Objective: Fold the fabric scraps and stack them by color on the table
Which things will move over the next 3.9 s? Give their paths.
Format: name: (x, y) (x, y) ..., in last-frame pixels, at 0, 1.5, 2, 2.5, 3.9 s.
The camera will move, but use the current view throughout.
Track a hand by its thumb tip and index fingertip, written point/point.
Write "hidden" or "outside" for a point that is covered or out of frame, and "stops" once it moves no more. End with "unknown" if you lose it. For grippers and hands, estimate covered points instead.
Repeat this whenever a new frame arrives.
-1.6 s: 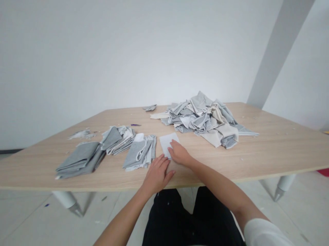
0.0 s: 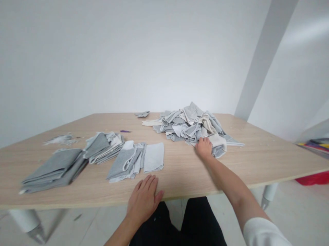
cream ribbed fabric scrap: (213, 140) (205, 153) (180, 164) (159, 163) (152, 153)
right hand: (198, 145)/(200, 142) (196, 140)/(197, 145) (192, 137)/(191, 144) (184, 142)/(182, 148) (168, 135)/(167, 140)

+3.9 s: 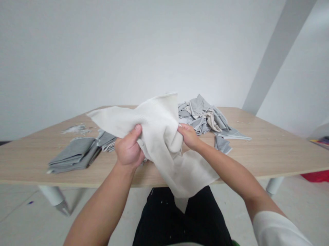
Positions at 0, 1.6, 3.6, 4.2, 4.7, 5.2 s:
cream ribbed fabric scrap: (162, 140) (190, 150) (194, 169) (198, 174) (197, 176) (188, 171)
right hand: (175, 125)/(173, 130) (197, 80)/(189, 87) unknown

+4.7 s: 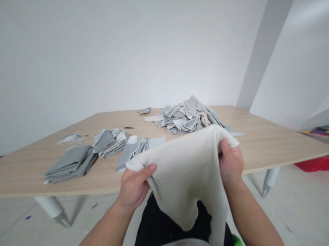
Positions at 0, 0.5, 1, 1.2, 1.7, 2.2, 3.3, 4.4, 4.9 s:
cream ribbed fabric scrap: (186, 172) (176, 168) (173, 169) (173, 169) (171, 166) (174, 169) (188, 133) (187, 165) (187, 155)
left hand: (156, 164)/(155, 148) (136, 152)/(135, 147) (127, 150)/(123, 146) (121, 150)/(119, 146) (115, 148)/(113, 145) (114, 144)/(118, 135) (151, 104)/(148, 106) (154, 187)/(157, 187) (157, 154)/(157, 157)

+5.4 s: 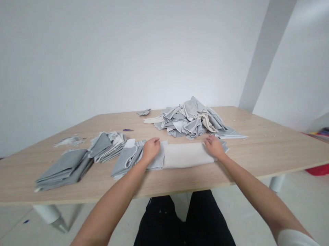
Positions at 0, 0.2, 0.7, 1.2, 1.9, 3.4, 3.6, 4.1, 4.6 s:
cream ribbed fabric scrap: (187, 154) (187, 155) (187, 155) (190, 159) (181, 163) (195, 159) (195, 158) (188, 156) (179, 155)
left hand: (160, 142)/(161, 140) (167, 160)/(167, 163) (167, 159)/(164, 170) (170, 162)/(164, 160) (160, 163)/(162, 162) (203, 183)/(205, 169) (199, 172)/(201, 170) (176, 152)/(178, 151) (164, 154)/(162, 148)
right hand: (206, 142)/(205, 140) (190, 154)/(192, 149) (181, 173)/(180, 165) (185, 181)/(183, 171) (187, 174)/(190, 166) (207, 166)/(205, 164) (206, 168)/(204, 164) (202, 172)/(202, 166) (195, 180)/(199, 169)

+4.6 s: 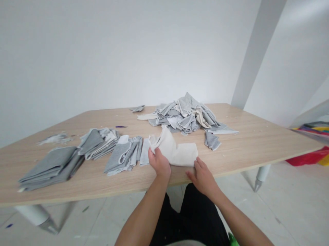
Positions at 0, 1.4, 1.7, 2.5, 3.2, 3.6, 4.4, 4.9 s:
cream ribbed fabric scrap: (174, 150) (176, 139) (151, 148) (150, 146) (151, 146) (151, 146) (148, 138) (147, 137)
stack of folded gray and white scraps: (124, 154) (124, 154) (124, 154) (124, 154) (124, 151) (130, 137) (128, 141) (128, 141)
left hand: (158, 148)/(157, 144) (166, 142)/(167, 137) (146, 148)/(144, 145) (155, 159)/(159, 150) (136, 164)/(132, 150) (138, 150)/(138, 140) (159, 150)/(163, 144) (160, 149)/(161, 141)
right hand: (189, 173)/(193, 162) (194, 164)/(198, 156) (193, 165)/(198, 157) unknown

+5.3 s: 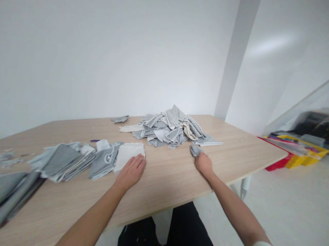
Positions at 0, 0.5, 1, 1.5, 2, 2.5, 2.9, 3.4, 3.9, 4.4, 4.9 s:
heather gray fabric scrap: (196, 150) (171, 195) (174, 219) (170, 206) (165, 180) (165, 176) stops
left hand: (143, 168)/(148, 163) (164, 196)/(164, 184) (174, 215)/(176, 213) (150, 197)/(155, 191) (149, 170)/(148, 168) (161, 194)/(162, 185) (163, 198)/(163, 186) stops
right hand: (198, 156)/(199, 158) (185, 210)/(181, 198) (180, 210)/(177, 207) (186, 199)/(191, 193) (181, 166)/(181, 166) (176, 193)/(177, 192) (172, 192)/(172, 196) (172, 197)/(170, 194) (172, 213)/(172, 219) (174, 221)/(173, 205) (168, 231)/(167, 217)

